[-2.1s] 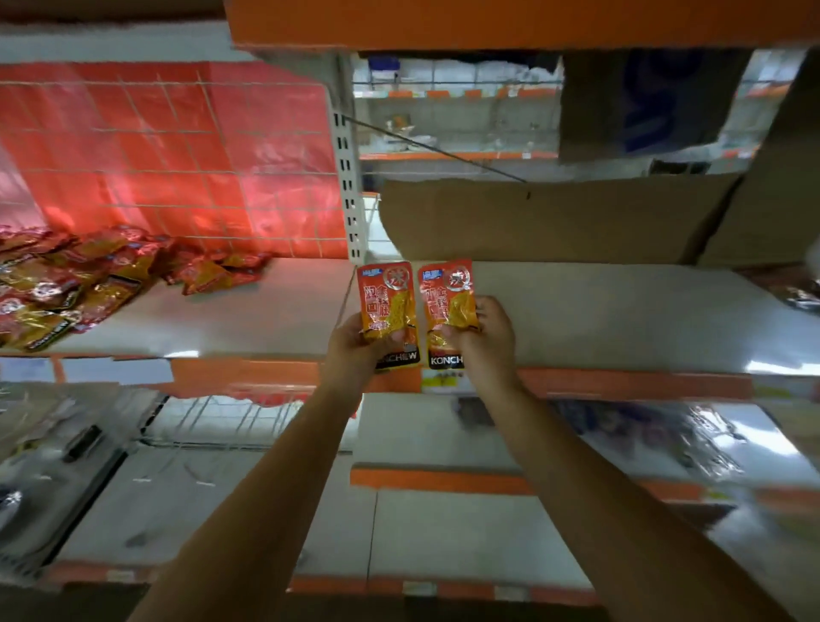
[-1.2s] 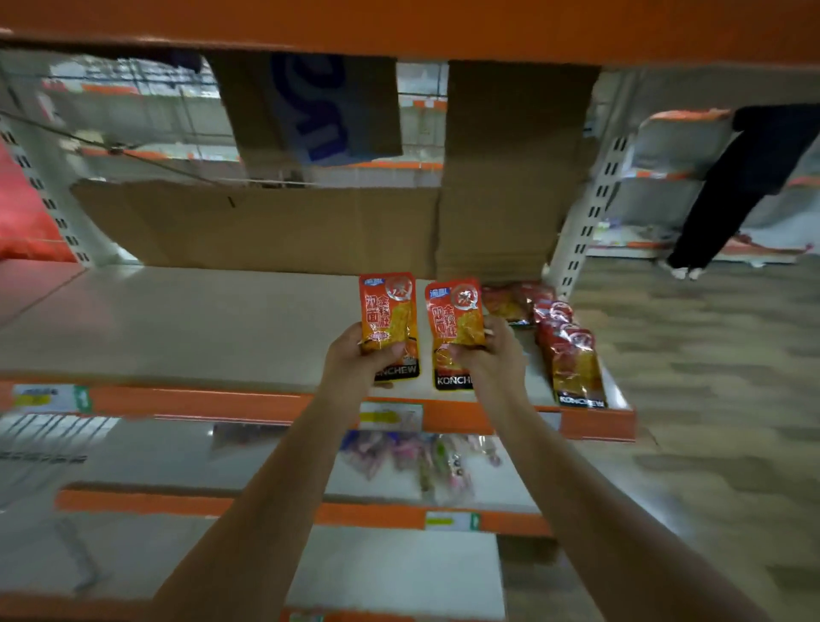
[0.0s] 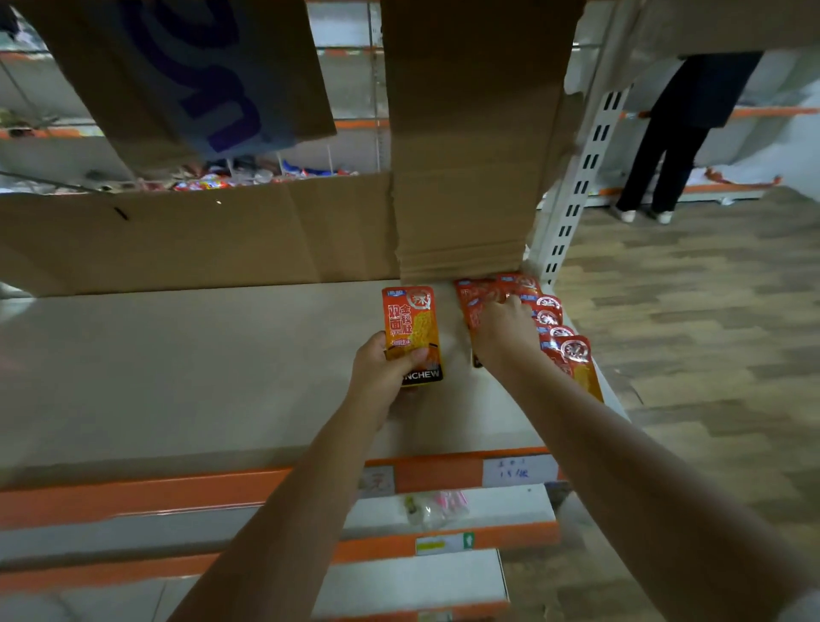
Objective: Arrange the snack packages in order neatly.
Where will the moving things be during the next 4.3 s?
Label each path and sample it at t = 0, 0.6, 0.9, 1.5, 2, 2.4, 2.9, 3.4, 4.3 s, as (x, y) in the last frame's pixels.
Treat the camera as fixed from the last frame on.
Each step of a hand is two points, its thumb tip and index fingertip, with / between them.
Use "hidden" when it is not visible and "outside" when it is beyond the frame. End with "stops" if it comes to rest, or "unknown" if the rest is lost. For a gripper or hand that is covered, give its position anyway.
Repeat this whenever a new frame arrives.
red and yellow Konchew snack packet: (411, 333) (427, 329) (470, 331) (497, 347) (499, 354) (500, 351) (494, 349) stops
red and yellow Konchew snack packet: (478, 326) (479, 330) (486, 308) (486, 308) (486, 308) (486, 308) (486, 308) (486, 308) hidden
left hand: (428, 348)/(417, 334) (442, 342)/(429, 328) (458, 330)/(466, 328) (492, 336)/(464, 348) (503, 336)/(464, 299) (503, 333)/(466, 298) (475, 317)/(451, 283) (199, 396)/(178, 344) outside
right hand: (482, 339)/(493, 313) (491, 332)/(496, 309) (536, 301)/(533, 285) (555, 309)/(555, 279) (536, 309)/(539, 315) (532, 307)/(536, 315) (501, 314)/(495, 297) (234, 384)/(248, 357) outside

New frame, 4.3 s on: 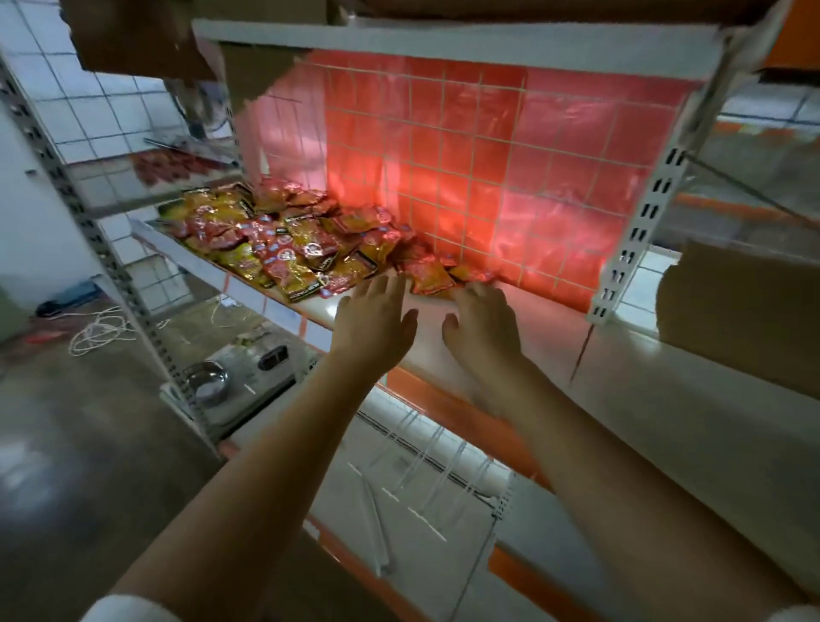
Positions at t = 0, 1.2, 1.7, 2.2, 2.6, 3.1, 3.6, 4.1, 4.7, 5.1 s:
red and yellow Konchew snack packet: hidden (297, 262) (301, 251) (343, 257) (453, 314) (601, 422) outside outside outside outside
red and yellow Konchew snack packet: hidden (344, 261) (352, 277) (432, 311) (523, 344) (699, 464) outside outside outside outside
left hand: (418, 309)/(403, 273) (289, 271)/(270, 250) (292, 258)/(288, 251) (344, 237)/(344, 244) (441, 273)/(440, 283) (608, 384)/(598, 356) outside outside outside outside
right hand: (456, 317)/(456, 298) (325, 276)/(348, 264) (364, 273)/(373, 268) (452, 287)/(453, 278) (521, 330)/(530, 309) (702, 440)/(725, 411) outside outside outside outside

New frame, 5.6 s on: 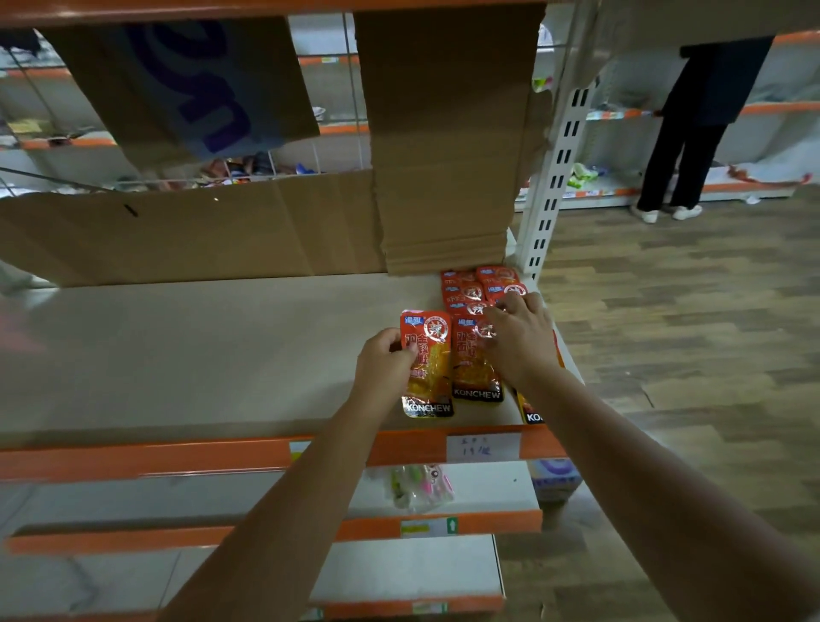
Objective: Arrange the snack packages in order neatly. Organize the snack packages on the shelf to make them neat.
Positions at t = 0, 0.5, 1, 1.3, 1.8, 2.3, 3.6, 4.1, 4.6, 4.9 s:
red and yellow Konchew snack packet: (427, 363) (480, 362) (485, 364) (472, 365) stops
left hand: (416, 343)/(423, 338) (470, 334)/(457, 337) (474, 339)/(458, 341) (439, 326)/(425, 313) (189, 363)/(184, 337) outside outside outside outside outside
right hand: (479, 332)/(484, 304) (525, 341)/(522, 329) (521, 340)/(515, 318) (479, 335)/(468, 315) (260, 387)/(243, 364) outside outside outside outside outside

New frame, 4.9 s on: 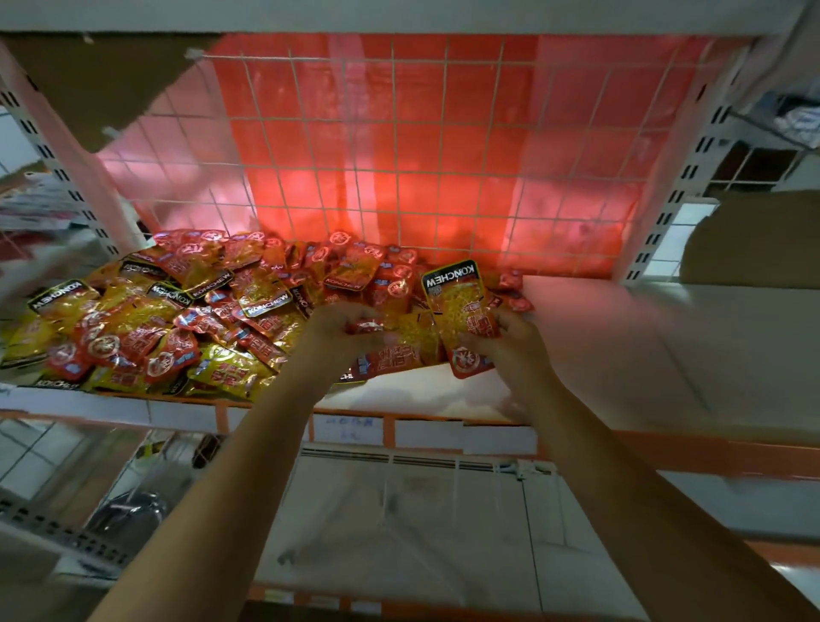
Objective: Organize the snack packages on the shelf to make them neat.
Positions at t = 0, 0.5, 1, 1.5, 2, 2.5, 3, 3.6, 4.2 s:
red and yellow Konchew snack packet: (400, 344) (508, 360) (572, 361) (625, 410) (779, 396) outside outside outside outside
red and yellow Konchew snack packet: (461, 318) (578, 332) (646, 359) (639, 404) (809, 355) outside outside outside outside
left hand: (396, 334)/(388, 315) (500, 346)/(497, 327) (581, 349)/(572, 334) (654, 403)/(641, 385) (806, 387)/(781, 372) outside outside outside outside
right hand: (455, 337)/(461, 315) (566, 354)/(574, 331) (634, 378)/(643, 356) (645, 392)/(620, 352) (819, 339)/(796, 336) outside outside outside outside

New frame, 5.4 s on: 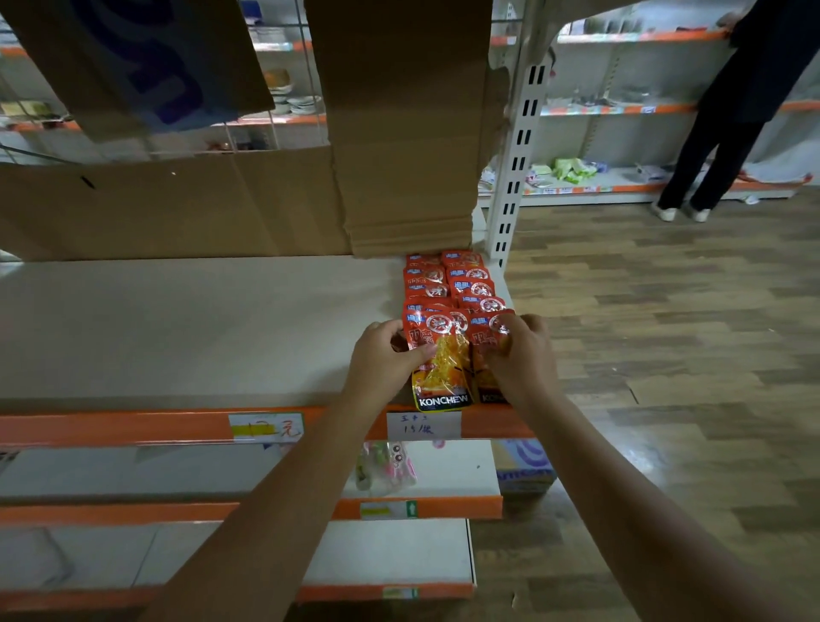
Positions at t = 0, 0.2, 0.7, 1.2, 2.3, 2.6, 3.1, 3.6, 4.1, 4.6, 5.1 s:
red and yellow Konchew snack packet: (438, 359) (442, 361) (438, 352) (481, 347) (481, 352) (483, 353) (485, 354) (494, 347) stops
red and yellow Konchew snack packet: hidden hidden hidden (427, 318) (431, 352) (428, 352) (433, 352) (425, 353) stops
left hand: (436, 336)/(422, 322) (444, 341)/(422, 313) (429, 332)/(417, 310) (471, 328)/(451, 293) (441, 364)/(425, 309) (439, 361)/(394, 297) (441, 367)/(398, 297) (387, 342)/(375, 286) (99, 360)/(95, 304) outside outside
right hand: (485, 340)/(496, 311) (492, 344)/(498, 307) (490, 345)/(495, 313) (479, 327)/(496, 312) (493, 364)/(498, 308) (474, 355)/(487, 308) (479, 357)/(492, 305) (422, 330)/(430, 284) (146, 343)/(159, 298) outside outside

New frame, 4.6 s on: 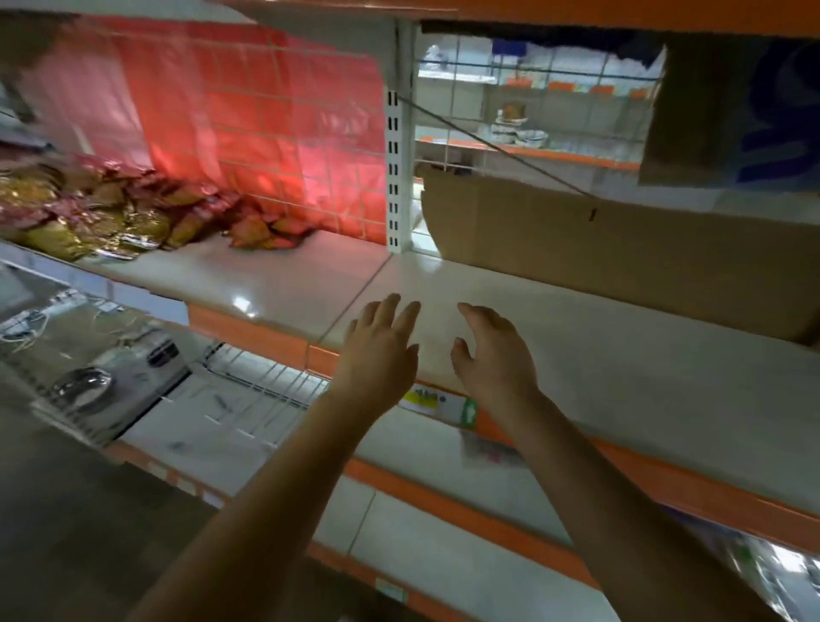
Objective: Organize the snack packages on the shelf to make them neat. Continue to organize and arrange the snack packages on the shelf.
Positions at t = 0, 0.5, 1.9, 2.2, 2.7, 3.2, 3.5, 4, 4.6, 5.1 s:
red and yellow Konchew snack packet: hidden hidden (152, 228) (146, 212) (186, 215) (281, 267) (320, 292) (580, 355) (787, 398) outside
red and yellow Konchew snack packet: hidden hidden (191, 237) (200, 241) (230, 227) (331, 279) (375, 306) (659, 391) outside outside
left hand: (422, 339)/(418, 290) (244, 264)/(241, 231) (157, 231)/(149, 208) (144, 220)/(143, 218) (189, 222)/(188, 214) (279, 276)/(284, 263) (320, 315)/(320, 282) (589, 389)/(574, 353) (800, 433)/(786, 394) outside
right hand: (461, 336)/(464, 296) (285, 262)/(289, 236) (179, 238)/(200, 231) (195, 237)/(214, 231) (233, 232)/(235, 218) (333, 279)/(340, 266) (372, 304)/(381, 291) (646, 387)/(666, 373) outside outside

